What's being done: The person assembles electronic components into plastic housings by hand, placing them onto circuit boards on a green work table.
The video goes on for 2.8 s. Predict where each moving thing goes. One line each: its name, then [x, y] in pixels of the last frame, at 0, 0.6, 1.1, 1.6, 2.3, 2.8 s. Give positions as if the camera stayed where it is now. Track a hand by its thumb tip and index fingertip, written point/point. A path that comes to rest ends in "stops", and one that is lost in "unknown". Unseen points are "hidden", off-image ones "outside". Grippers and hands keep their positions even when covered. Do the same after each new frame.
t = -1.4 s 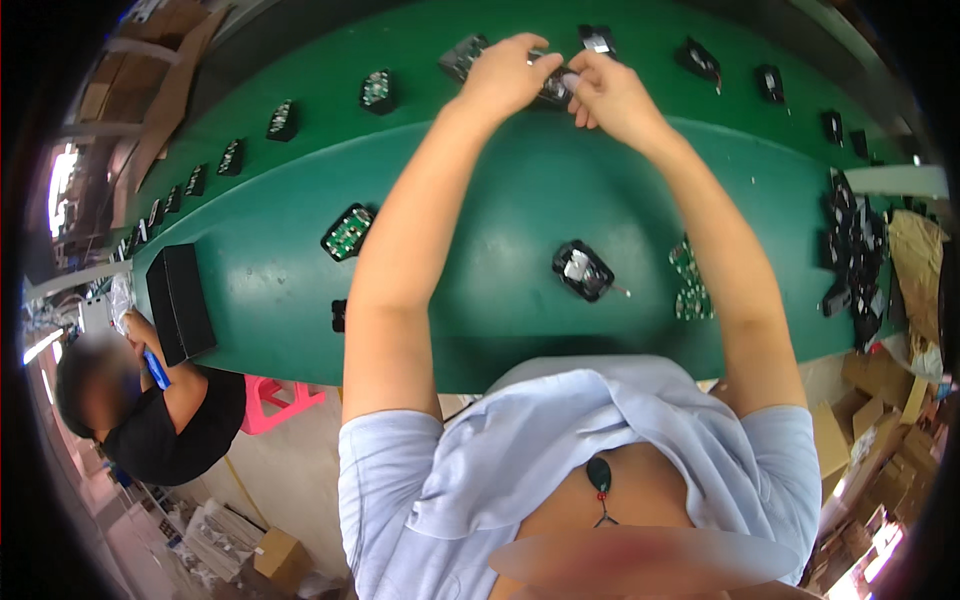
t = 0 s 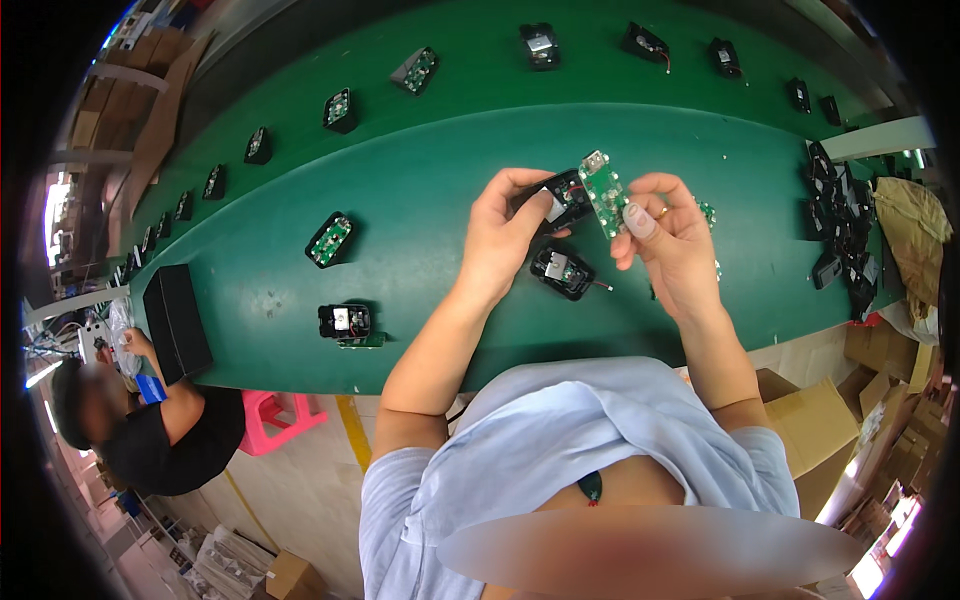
green circuit board: [603, 193] [596, 187] [574, 202] [569, 210] [583, 226] [569, 212]
left hand: [545, 188]/[552, 178] [542, 191]/[549, 178] [566, 196]/[561, 179] [565, 204]/[559, 166] [574, 210]/[573, 195] [560, 206]/[548, 174]
right hand: [636, 206]/[632, 187] [628, 199]/[624, 184] [603, 211]/[604, 189] [597, 196]/[602, 183] [595, 207]/[595, 198] [595, 221]/[596, 212]

